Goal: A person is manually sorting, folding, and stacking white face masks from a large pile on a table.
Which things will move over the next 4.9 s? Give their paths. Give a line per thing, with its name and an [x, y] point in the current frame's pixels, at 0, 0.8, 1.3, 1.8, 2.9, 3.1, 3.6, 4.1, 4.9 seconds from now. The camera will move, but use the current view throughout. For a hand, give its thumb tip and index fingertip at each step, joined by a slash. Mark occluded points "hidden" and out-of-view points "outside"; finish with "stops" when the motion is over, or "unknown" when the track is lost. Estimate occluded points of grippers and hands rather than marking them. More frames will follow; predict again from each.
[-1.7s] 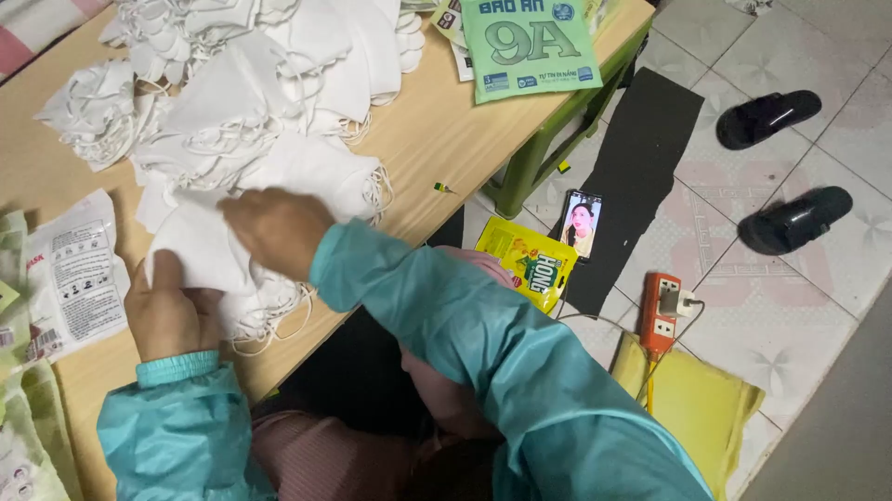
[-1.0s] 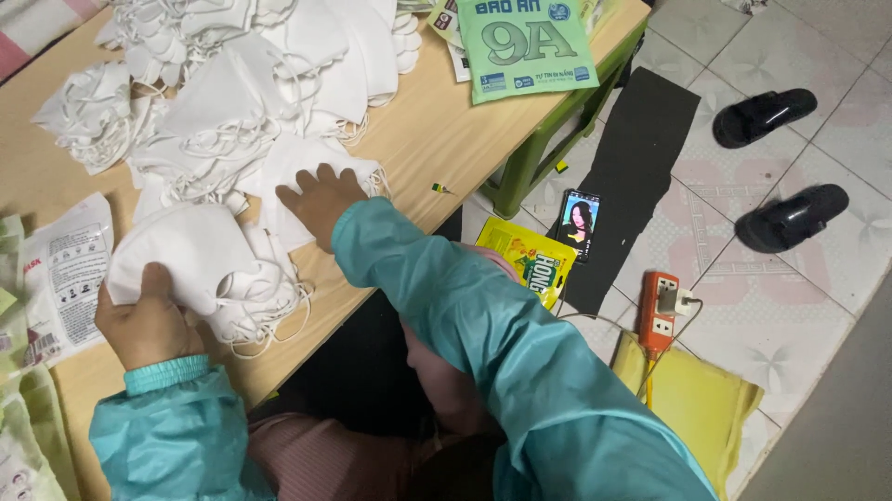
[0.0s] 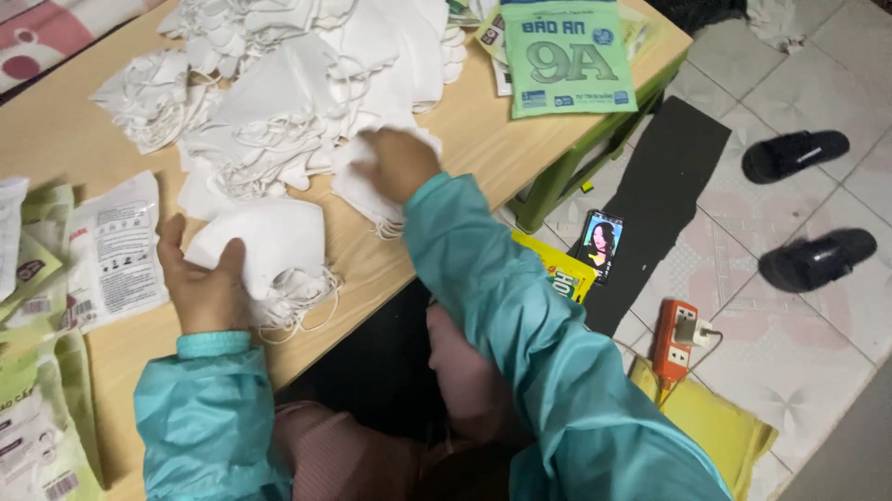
white face mask: [374, 174] [326, 163] [268, 252] hidden hidden hidden hidden hidden hidden
white face mask: hidden hidden [398, 162] [366, 180] [248, 243] hidden hidden hidden hidden
white face mask: hidden hidden hidden hidden hidden [366, 173] [366, 173] [349, 160] [238, 229]
left hand: [234, 252]/[183, 218] [220, 239]/[223, 235] [228, 245]/[228, 240] [218, 249]/[215, 243] [218, 253]/[175, 220] [213, 251]/[165, 211] [227, 250]/[236, 232] [228, 241]/[229, 232] [214, 239]/[209, 230]
right hand: [358, 168]/[362, 136] [366, 141]/[368, 134] [326, 183]/[322, 173] [391, 170]/[398, 147] [314, 168]/[320, 129] [389, 163]/[399, 127] [387, 163]/[400, 122] [359, 126]/[364, 109] [336, 153]/[341, 126]

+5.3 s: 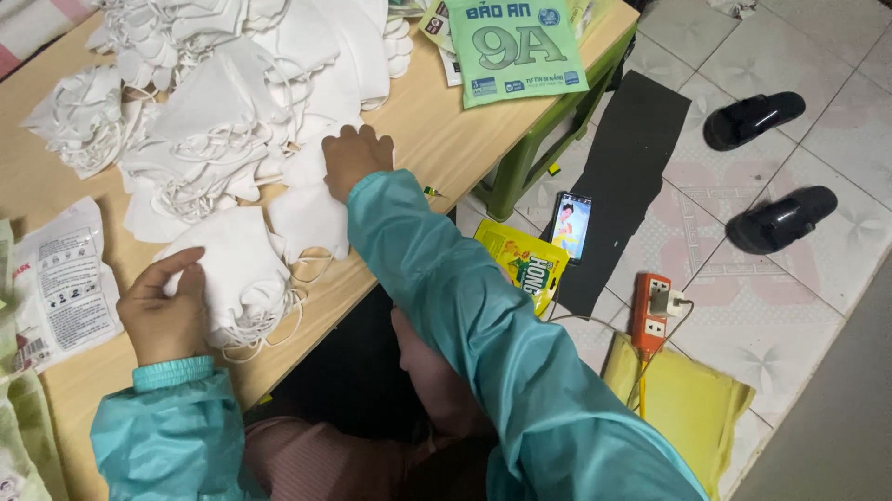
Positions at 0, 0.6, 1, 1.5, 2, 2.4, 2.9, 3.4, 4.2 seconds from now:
stack of white face masks: [230, 271] [234, 280] [241, 290] [226, 287] [233, 287] [220, 280] [216, 282] [220, 281] [226, 275]
white face mask: [309, 212] [297, 187] [234, 258] [216, 273] hidden hidden hidden hidden hidden
white face mask: hidden hidden [322, 180] [322, 180] [322, 180] [322, 180] [322, 180] [302, 180] [222, 255]
left hand: [193, 275]/[195, 255] [188, 276]/[189, 261] [152, 258]/[186, 253] [186, 277]/[179, 275] [189, 270]/[174, 264] [164, 271]/[160, 260] [163, 272]/[162, 258] [170, 271]/[166, 262] [175, 278]/[155, 252]
right hand: [334, 176]/[336, 156] [315, 169]/[317, 159] [250, 231]/[243, 219] [326, 168]/[335, 135] [339, 162]/[341, 126] [338, 163]/[346, 111] [351, 158]/[347, 115] [334, 135]/[329, 125] [288, 175]/[290, 156]

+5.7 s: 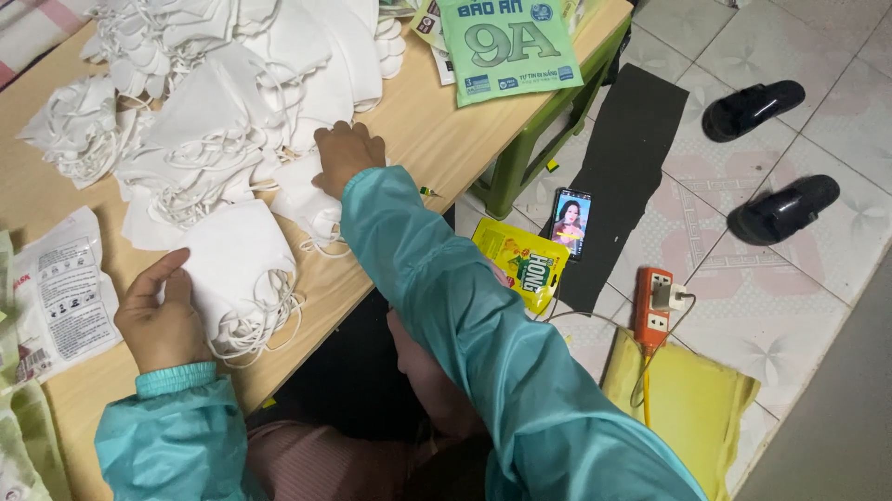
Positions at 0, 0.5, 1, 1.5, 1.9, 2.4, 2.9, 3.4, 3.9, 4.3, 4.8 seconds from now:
stack of white face masks: [234, 271] [232, 274] [241, 280] [229, 281] [225, 282] [231, 281] [238, 288] [231, 272] [236, 274] [243, 277] [245, 287]
white face mask: [307, 195] [256, 158] [233, 260] hidden hidden hidden hidden hidden hidden hidden hidden
white face mask: hidden hidden hidden [309, 197] [309, 197] [306, 186] [221, 254] [217, 256] hidden hidden hidden
white face mask: hidden hidden hidden hidden hidden hidden [316, 193] [316, 193] [316, 193] [282, 175] [228, 261]
left hand: [180, 280]/[181, 257] [174, 269]/[181, 256] [196, 272]/[196, 273] [183, 272]/[174, 279] [181, 278]/[161, 277] [187, 275]/[182, 281] [169, 269]/[170, 263] [190, 281]/[110, 240] [198, 285]/[182, 249] [190, 278]/[184, 252] [196, 269]/[194, 261]
right hand: [323, 180]/[325, 146] [273, 135]/[273, 128] [258, 180]/[265, 178] [326, 182]/[334, 146] [325, 184]/[336, 147] [309, 160]/[299, 138] [232, 232]/[238, 213] [283, 181]/[290, 142] [321, 182]/[327, 151] [297, 141]/[297, 131] [239, 220]/[235, 213]

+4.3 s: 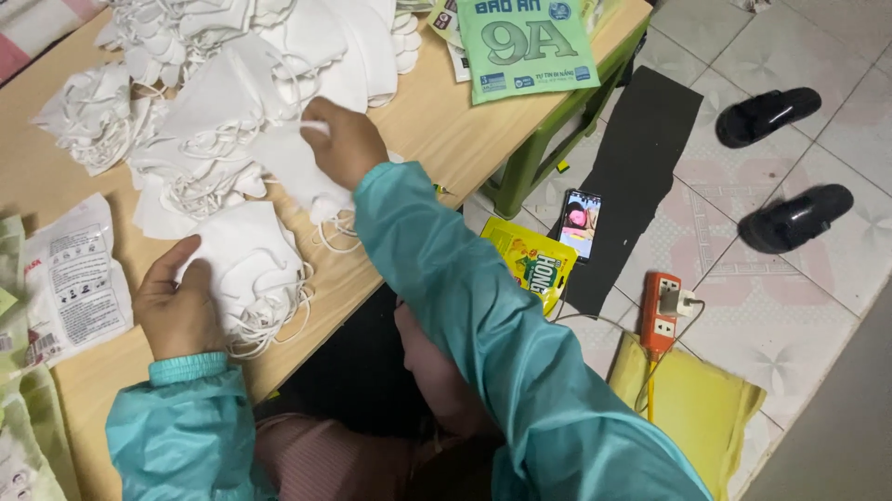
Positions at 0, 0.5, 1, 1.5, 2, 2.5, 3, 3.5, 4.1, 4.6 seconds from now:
stack of white face masks: [251, 270] [252, 280] [243, 278] [237, 268] [233, 264] [241, 270] [245, 278] [232, 273] [238, 278] [243, 267]
white face mask: [304, 167] [242, 254] [236, 260] hidden hidden hidden hidden hidden hidden hidden
white face mask: hidden [336, 178] [336, 178] [336, 178] [336, 178] [285, 158] [235, 253] [219, 256] hidden hidden
white face mask: hidden hidden hidden hidden hidden hidden [336, 168] [336, 168] [276, 176] [234, 243]
left hand: [198, 269]/[193, 243] [205, 261]/[203, 253] [196, 275]/[191, 268] [176, 259]/[167, 249] [173, 257]/[167, 249] [188, 270]/[176, 236] [201, 254]/[201, 269] [184, 274]/[113, 234] [179, 253]/[181, 245] [193, 254]/[203, 267]
right hand: [309, 134]/[309, 124] [248, 212]/[244, 206] [350, 178]/[357, 144] [357, 156]/[338, 142] [354, 141]/[346, 136] [297, 127]/[306, 113] [240, 214]/[241, 188] [346, 171]/[351, 142] [292, 142]/[283, 126] [241, 211]/[230, 198]

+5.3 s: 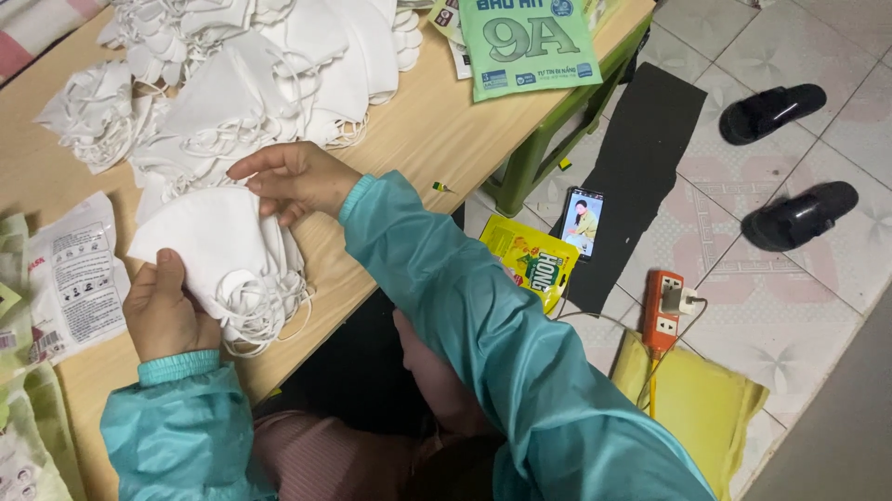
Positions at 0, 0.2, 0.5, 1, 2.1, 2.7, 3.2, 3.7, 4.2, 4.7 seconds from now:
stack of white face masks: [223, 260] [223, 259] [235, 261] [253, 286] [251, 288] [100, 259] [115, 255] [202, 256] [229, 225] [219, 222]
small pile of white face masks: hidden hidden hidden hidden hidden [245, 299] [277, 257] [332, 187] [321, 187] [321, 187]
white face mask: [202, 239] [203, 239] [216, 239] [225, 205] [210, 212] hidden hidden hidden hidden hidden
left hand: [164, 258]/[178, 251] [164, 257]/[179, 248] [175, 255]/[191, 246] [176, 259]/[190, 249] [120, 261]/[177, 250] [45, 303]/[23, 297] [69, 294]/[51, 283] [145, 274]/[129, 262] [213, 245]/[203, 226] [196, 248]/[119, 213]
right hand: [253, 189]/[235, 174] [256, 195]/[234, 178] [256, 207]/[235, 184] [261, 157]/[258, 144] [251, 175]/[246, 162] [216, 287]/[206, 238] [278, 313]/[237, 279] [307, 252]/[285, 221] [241, 200]/[239, 167] [243, 204]/[230, 179]

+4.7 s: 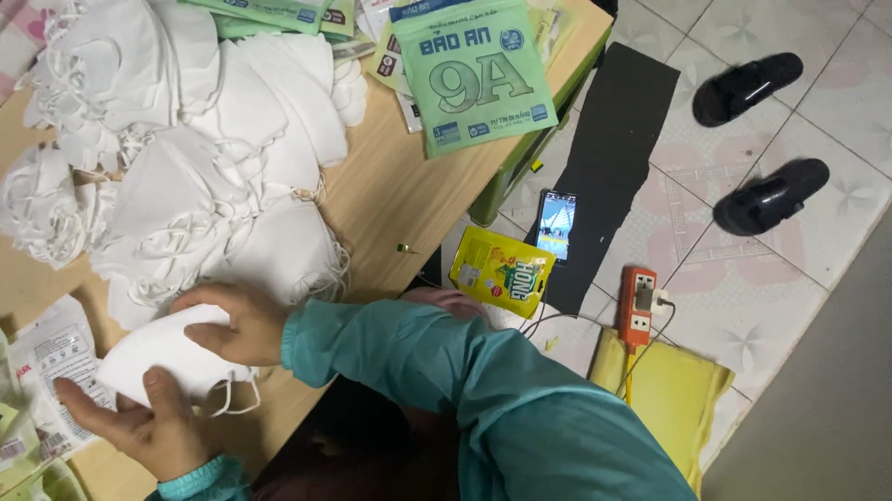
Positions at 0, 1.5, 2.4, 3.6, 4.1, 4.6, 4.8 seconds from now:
stack of white face masks: [174, 358] [191, 370] [195, 375] [197, 381] [205, 365] [196, 378] [196, 382]
white face mask: [286, 248] [233, 282] [185, 372] hidden hidden hidden hidden
white face mask: hidden hidden hidden [262, 268] [262, 268] [212, 296] [191, 357]
left hand: [156, 386]/[63, 387] [163, 385]/[161, 367] [181, 381]/[98, 372] [166, 390]/[121, 377] [177, 385]/[172, 369] [139, 387]/[164, 372] [154, 389]/[168, 369]
right hand: [197, 332]/[178, 310] [253, 249]/[242, 228] [287, 247]/[296, 196] [269, 252]/[282, 210] [287, 244]/[290, 199] [233, 273]/[228, 252] [206, 339]/[201, 321]

